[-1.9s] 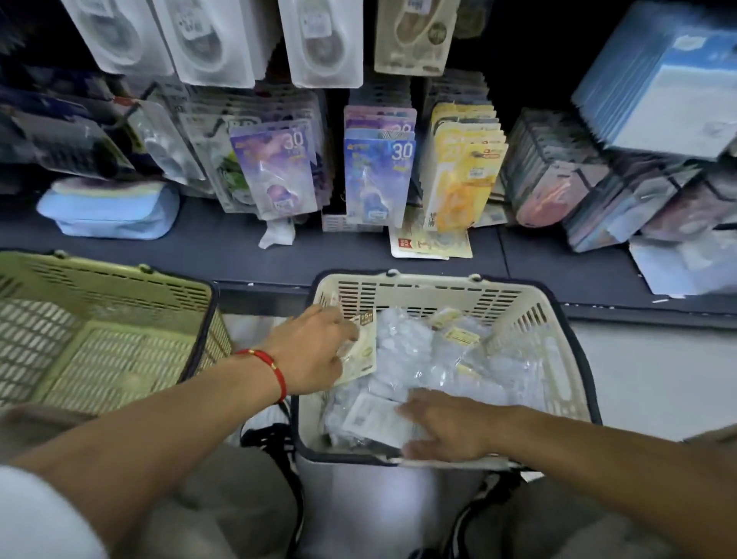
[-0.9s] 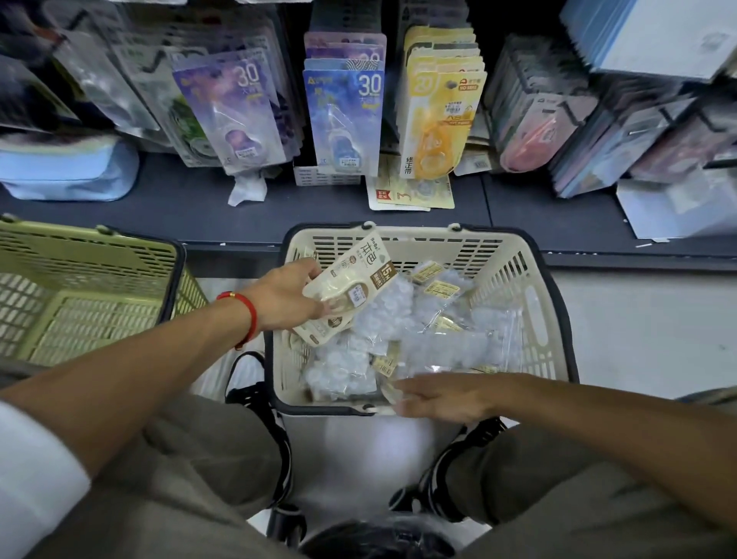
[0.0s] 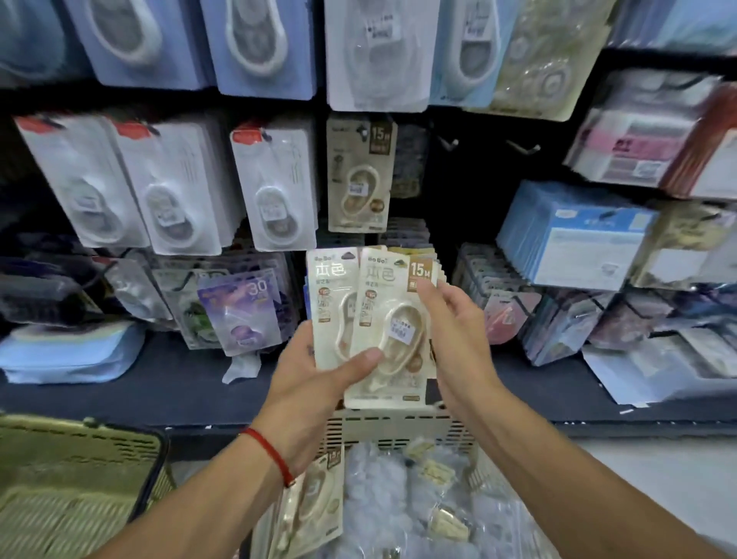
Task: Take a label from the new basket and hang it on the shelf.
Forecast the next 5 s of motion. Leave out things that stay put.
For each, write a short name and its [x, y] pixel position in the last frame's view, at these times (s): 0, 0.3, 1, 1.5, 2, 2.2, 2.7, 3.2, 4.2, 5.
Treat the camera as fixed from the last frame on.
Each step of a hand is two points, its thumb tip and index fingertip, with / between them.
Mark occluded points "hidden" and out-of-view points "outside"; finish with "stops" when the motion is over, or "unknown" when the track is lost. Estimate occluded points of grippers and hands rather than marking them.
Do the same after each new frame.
beige correction tape pack: [334, 305] [307, 237] [242, 215] [289, 221] [376, 204] [371, 207] [363, 182] stops
beige correction tape pack: [391, 328] [380, 253] [364, 201] [361, 176] hidden hidden hidden hidden hidden hidden
beige correction tape pack: [313, 501] [313, 501] [313, 501] [313, 501] [313, 501] [313, 501] [313, 501] [313, 501] [340, 453] [225, 457]
left hand: [379, 359]/[354, 322] [356, 272]/[327, 248] [252, 229]/[238, 213] [292, 239]/[278, 217] [332, 251]/[326, 211] [327, 267]/[321, 220] [294, 267]/[294, 212] [292, 300]/[293, 234] [296, 438]/[299, 427] [222, 479]/[227, 437]
right hand: [416, 282]/[408, 287] [391, 244]/[397, 246] [381, 175]/[377, 191] [381, 184]/[390, 184] [387, 204]/[391, 186] [383, 197]/[377, 181] [376, 215]/[406, 181] [374, 257]/[357, 213] [389, 405]/[376, 424] [288, 485]/[304, 457]

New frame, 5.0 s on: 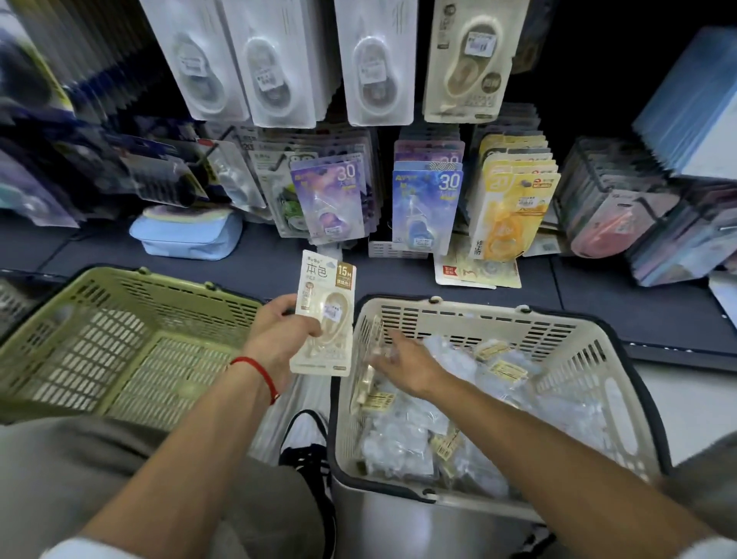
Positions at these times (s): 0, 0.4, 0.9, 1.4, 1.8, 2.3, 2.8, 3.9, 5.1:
beige correction tape pack: [324, 313] [308, 296] [402, 205] [421, 90] [364, 58] [347, 32] [339, 17] [481, 46] [483, 110]
beige correction tape pack: [368, 375] [397, 337] [437, 216] [481, 116] [497, 49] [484, 30] [489, 43] hidden hidden
left hand: [318, 336]/[321, 304] [309, 314]/[303, 287] [422, 236]/[398, 197] [463, 140]/[422, 86] [380, 91]/[343, 47] [368, 56]/[320, 21] [349, 50]/[287, 12] [430, 137]/[429, 66] [381, 372]/[339, 343]
right hand: [369, 356]/[382, 338] [407, 331]/[388, 325] [426, 206]/[440, 189] [491, 94]/[504, 83] [506, 25]/[514, 22] outside/[488, 25] [507, 4]/[494, 22] [496, 37]/[508, 32] [598, 379]/[627, 379]

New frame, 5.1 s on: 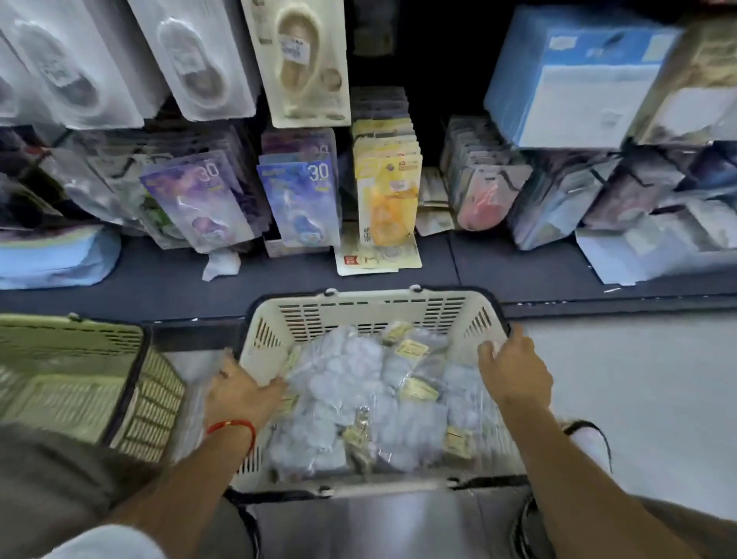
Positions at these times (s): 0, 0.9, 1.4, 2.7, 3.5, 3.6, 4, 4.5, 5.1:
cream shopping basket with black handles: [378, 392] [479, 383] [499, 385] stops
clear refill pack with yellow label: hidden hidden hidden hidden hidden hidden [494, 364] [518, 371] [455, 316]
clear refill pack with yellow label: hidden hidden hidden hidden [478, 354] [468, 354] [425, 340] [421, 339] [421, 312]
clear refill pack with yellow label: hidden hidden [552, 351] [452, 352] hidden hidden hidden hidden hidden
left hand: [279, 377]/[233, 355] [378, 373]/[331, 342] [533, 361]/[496, 315] [451, 363]/[443, 347] [479, 353]/[458, 346] [476, 373]/[448, 352] [434, 354]/[411, 342] [426, 352]/[405, 341] [463, 319]/[414, 306]
right hand: [487, 343]/[513, 338] [545, 383]/[539, 351] [547, 311]/[551, 304] [565, 386]/[549, 360] [498, 311]/[491, 294] [500, 296]/[498, 289] [490, 396]/[486, 350] [536, 393]/[546, 340] [471, 308]/[466, 327]

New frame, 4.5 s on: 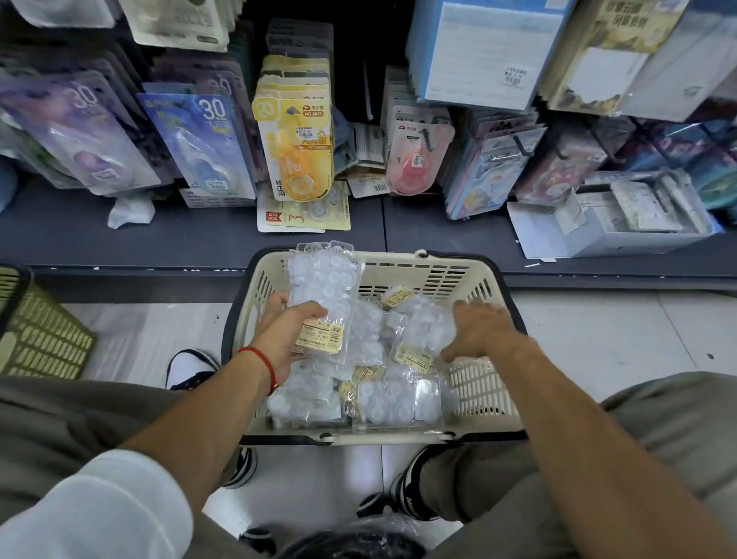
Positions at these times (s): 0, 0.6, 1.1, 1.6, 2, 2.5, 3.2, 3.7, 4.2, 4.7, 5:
clear refill pack with yellow label: [423, 337] [343, 275] [277, 25] outside outside outside outside hidden hidden hidden hidden
clear refill pack with yellow label: [322, 300] [313, 269] [213, 12] outside outside outside outside outside outside hidden hidden
left hand: [326, 312]/[307, 300] [349, 278]/[312, 265] [275, 35]/outside outside outside outside outside outside outside outside outside
right hand: [435, 358]/[456, 309] [360, 268]/[356, 287] outside outside outside outside outside outside outside outside outside

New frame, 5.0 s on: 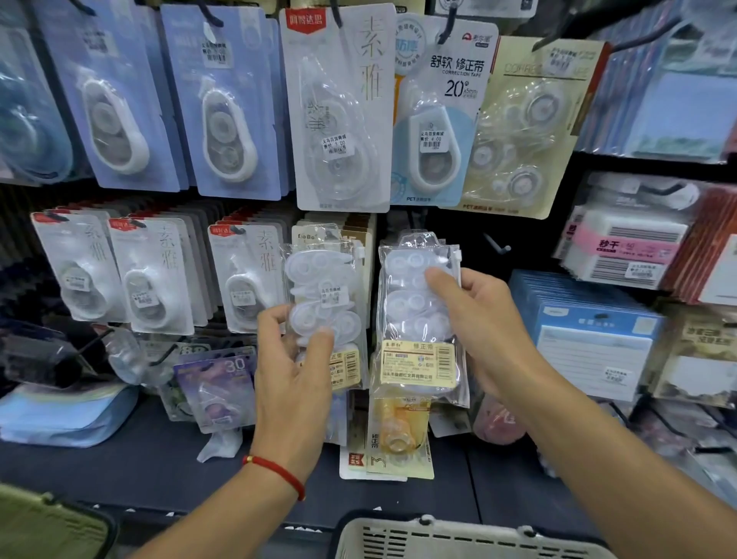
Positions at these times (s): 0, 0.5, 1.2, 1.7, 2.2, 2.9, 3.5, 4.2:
clear refill pack with yellow label: [419, 317] [410, 293] hidden hidden hidden hidden hidden hidden
clear refill pack with yellow label: [326, 313] [339, 314] [420, 316] [406, 282] [405, 248] [406, 269] stops
left hand: [326, 327]/[315, 310] [330, 326]/[329, 306] [392, 366]/[386, 316] [342, 372]/[354, 298] [334, 381]/[348, 303] outside outside outside
right hand: [429, 269]/[415, 286] [414, 287]/[421, 275] [432, 277]/[452, 313] [409, 346]/[402, 292] [407, 317]/[403, 271] outside outside outside

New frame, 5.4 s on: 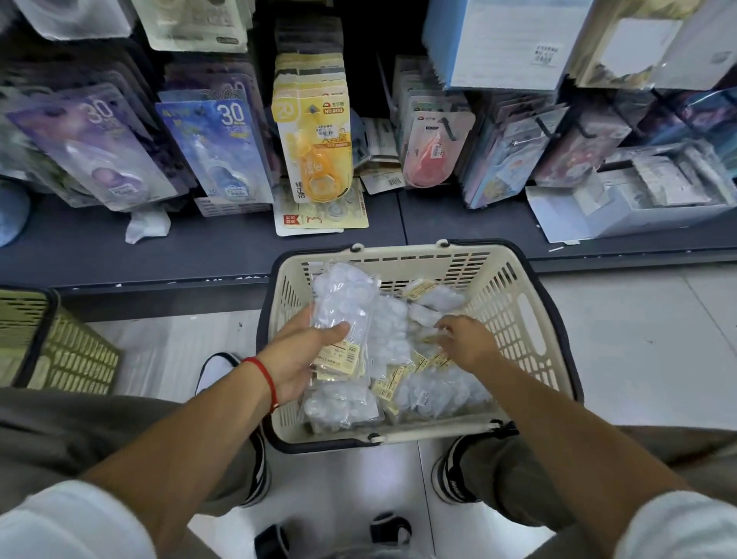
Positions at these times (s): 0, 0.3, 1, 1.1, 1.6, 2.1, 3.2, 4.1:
bunch of clear refill packs: [342, 320] [346, 315] [325, 298] [325, 298] [327, 290] [318, 219] outside outside
clear refill pack with yellow label: [428, 328] [446, 289] [351, 294] [351, 297] [351, 287] [348, 217] outside outside
clear refill pack with yellow label: [435, 295] [433, 294] [429, 293] [428, 293] [440, 264] [385, 217] outside outside
left hand: [351, 328]/[346, 305] [349, 318]/[344, 309] [341, 316]/[323, 294] [340, 317]/[323, 298] [341, 308]/[330, 286] [341, 246]/[306, 216] outside outside
right hand: [439, 336]/[438, 330] [477, 262]/[476, 255] [402, 288]/[400, 308] [437, 295]/[440, 289] [444, 263]/[452, 266] [383, 236]/[423, 235] outside outside

